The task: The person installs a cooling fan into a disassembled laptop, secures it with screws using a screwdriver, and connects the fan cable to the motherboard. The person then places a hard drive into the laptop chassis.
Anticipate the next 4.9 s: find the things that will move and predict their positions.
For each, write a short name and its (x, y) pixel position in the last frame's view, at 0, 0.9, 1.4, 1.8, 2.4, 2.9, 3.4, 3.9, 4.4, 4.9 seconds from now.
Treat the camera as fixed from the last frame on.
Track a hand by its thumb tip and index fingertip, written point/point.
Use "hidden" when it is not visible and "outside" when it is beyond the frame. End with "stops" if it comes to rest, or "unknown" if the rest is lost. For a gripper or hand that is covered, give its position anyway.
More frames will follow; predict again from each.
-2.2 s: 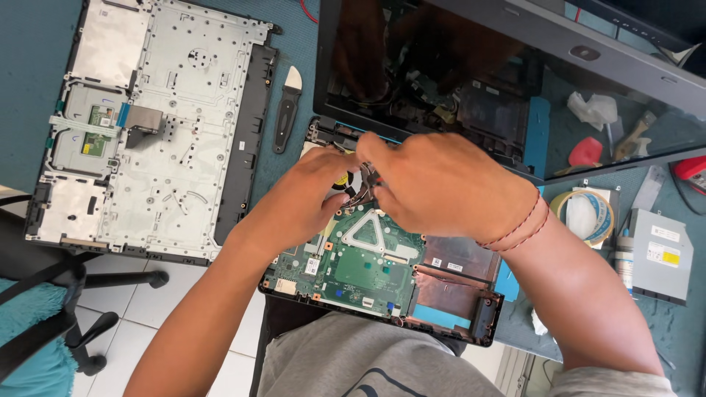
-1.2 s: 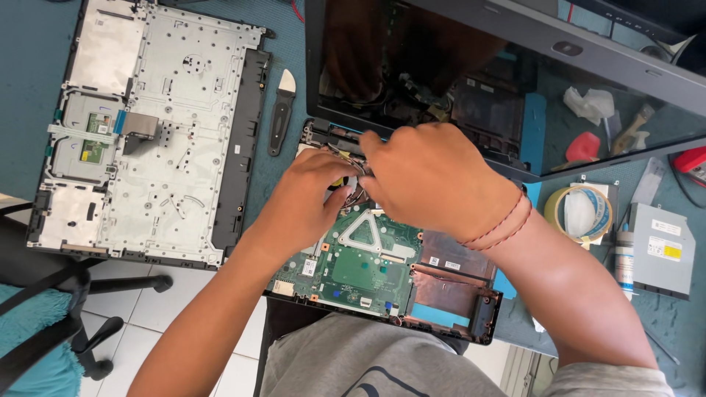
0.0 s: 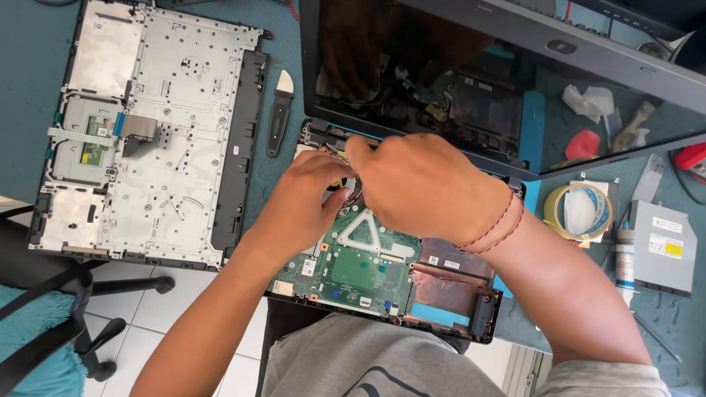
black and red screwdriver: hidden hidden hidden hidden hidden (384, 180) (405, 180) (399, 182) (395, 179) (391, 180)
left hand: (343, 193)/(355, 178) (343, 191)/(359, 173) (345, 192)/(358, 170) (358, 198)/(361, 185) (357, 183)/(355, 180) (346, 199)/(349, 196) (331, 187)/(326, 161) (324, 201)/(318, 177) (321, 194)/(313, 178) (319, 194)/(312, 180)
right hand: (381, 180)/(377, 167) (376, 183)/(367, 161) (386, 180)/(374, 164) (375, 182)/(380, 167) (359, 175)/(383, 157) (370, 182)/(380, 175) (423, 166)/(417, 169) (433, 166)/(418, 170) (427, 167)/(409, 172) (423, 170)/(406, 173)

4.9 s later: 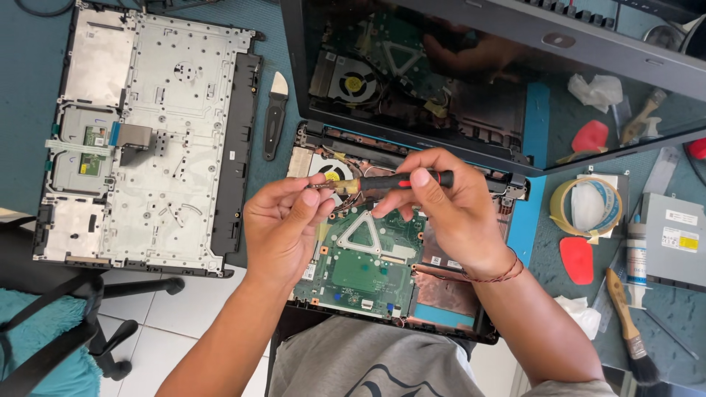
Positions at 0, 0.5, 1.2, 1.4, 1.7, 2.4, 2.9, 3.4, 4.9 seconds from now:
black and red screwdriver: (385, 182) (387, 183) (352, 149) (339, 138) (336, 138) hidden hidden hidden hidden
left hand: (313, 197)/(306, 183) (312, 194)/(312, 181) (308, 172)/(327, 155) (305, 167)/(326, 152) (304, 166)/(326, 148) (317, 181)/(314, 165) (314, 183)/(320, 167) (315, 183)/(322, 165) (318, 185)/(319, 160)
right hand: (417, 172)/(400, 175) (415, 176)/(404, 175) (348, 150)/(353, 141) (339, 140)/(341, 131) (337, 139)/(337, 130) (319, 144)/(338, 129) (348, 155)/(332, 139) (343, 158)/(326, 128) (338, 160)/(326, 135)

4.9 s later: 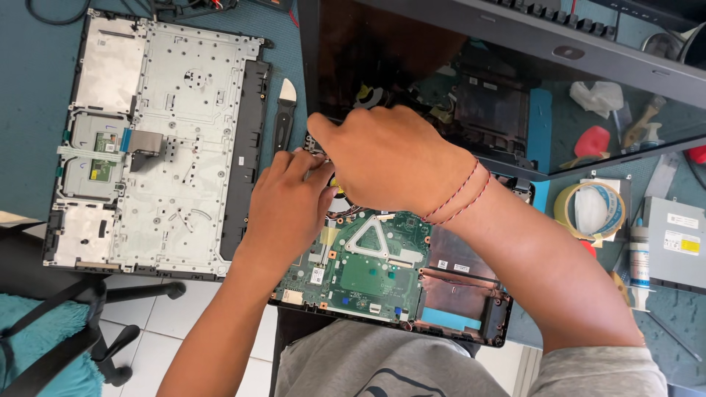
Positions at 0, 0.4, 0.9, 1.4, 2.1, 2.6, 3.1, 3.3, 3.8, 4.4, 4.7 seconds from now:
right hand: (352, 166)/(340, 142) (358, 149)/(356, 137) (356, 147)/(358, 136) (337, 149)/(357, 131) (351, 166)/(341, 135) (342, 146)/(358, 136) (352, 147)/(351, 136) (341, 159)/(343, 136) (342, 171)/(330, 137) (351, 159)/(354, 146) (349, 169)/(344, 145)

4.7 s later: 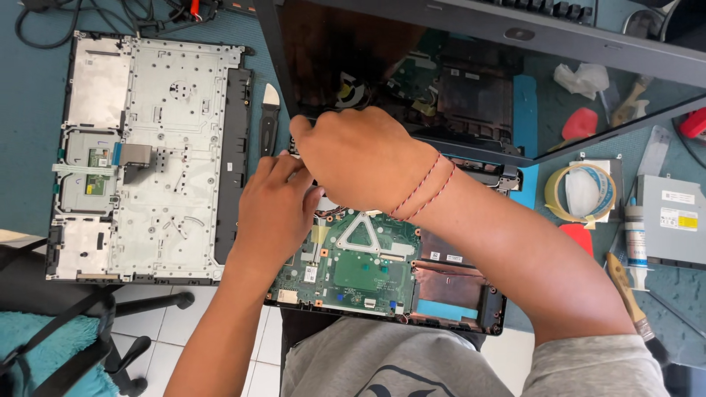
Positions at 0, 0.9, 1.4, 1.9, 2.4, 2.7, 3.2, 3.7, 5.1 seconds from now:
black and red screwdriver: hidden hidden hidden hidden (386, 201) (393, 199) (398, 195) (402, 185) (398, 187)
left hand: (316, 192)/(314, 174) (316, 191)/(314, 174) (317, 191)/(316, 171) (308, 176)/(307, 147) (361, 230)/(359, 210) (360, 227)/(371, 225) (333, 212)/(339, 208) (339, 216)/(329, 208) (322, 213)/(316, 204)
right hand: (330, 168)/(323, 145) (328, 148)/(331, 144) (333, 161)/(328, 138) (322, 161)/(322, 142) (394, 182)/(404, 202) (399, 179)/(407, 201) (406, 169)/(418, 198) (420, 143)/(423, 192) (414, 153)/(418, 199)

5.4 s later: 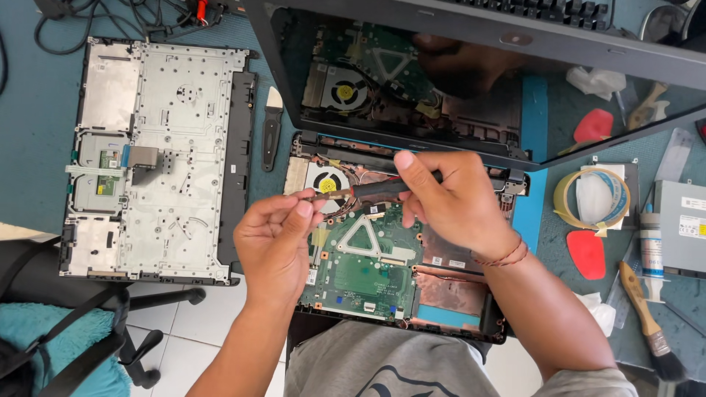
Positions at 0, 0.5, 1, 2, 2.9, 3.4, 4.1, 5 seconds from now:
black and red screwdriver: (381, 190) (348, 198) (299, 198) hidden hidden hidden hidden hidden
left hand: (307, 208)/(297, 200) (288, 206)/(273, 200) (276, 228)/(290, 205) (278, 228)/(290, 223) (268, 222)/(288, 207) (269, 219)/(283, 215) stops
right hand: (399, 158)/(396, 202) (368, 189)/(359, 199) (300, 192)/(304, 190) (275, 219)/(297, 212) (315, 215)/(284, 194) (316, 207)/(289, 189) (298, 211)/(278, 188) (300, 222)/(274, 195)

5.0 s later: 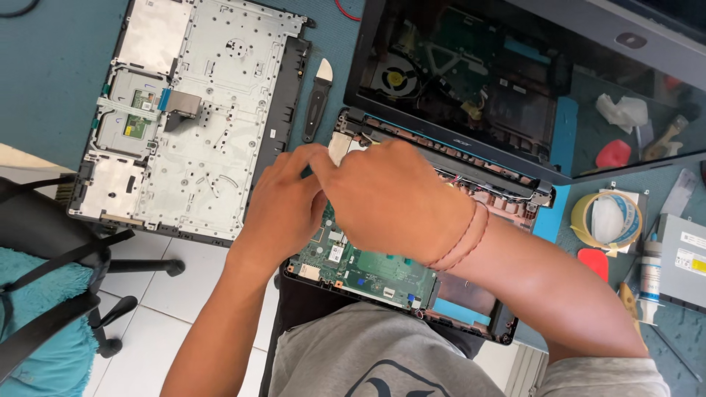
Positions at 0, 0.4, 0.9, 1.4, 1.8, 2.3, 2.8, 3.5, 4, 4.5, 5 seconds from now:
black and red screwdriver: hidden hidden hidden hidden hidden hidden (369, 160) (453, 231) (448, 227) (463, 244) (462, 249)
left hand: (313, 189)/(325, 186) (315, 188)/(327, 187) (315, 188)/(329, 188) (317, 187)/(333, 188) (316, 189)/(332, 186) (318, 189)/(334, 184) (333, 190)/(341, 167) (423, 237)/(427, 221) (416, 225)/(426, 227) (430, 236)/(436, 236) (432, 248)/(441, 251)
right hand: (354, 194)/(331, 163) (355, 196)/(332, 168) (360, 188)/(329, 158) (357, 192)/(338, 166) (355, 197)/(343, 173) (356, 185)/(349, 179) (368, 160)/(382, 154) (475, 214)/(459, 231) (461, 220)/(452, 225) (479, 243)/(470, 245) (482, 246)/(473, 243)

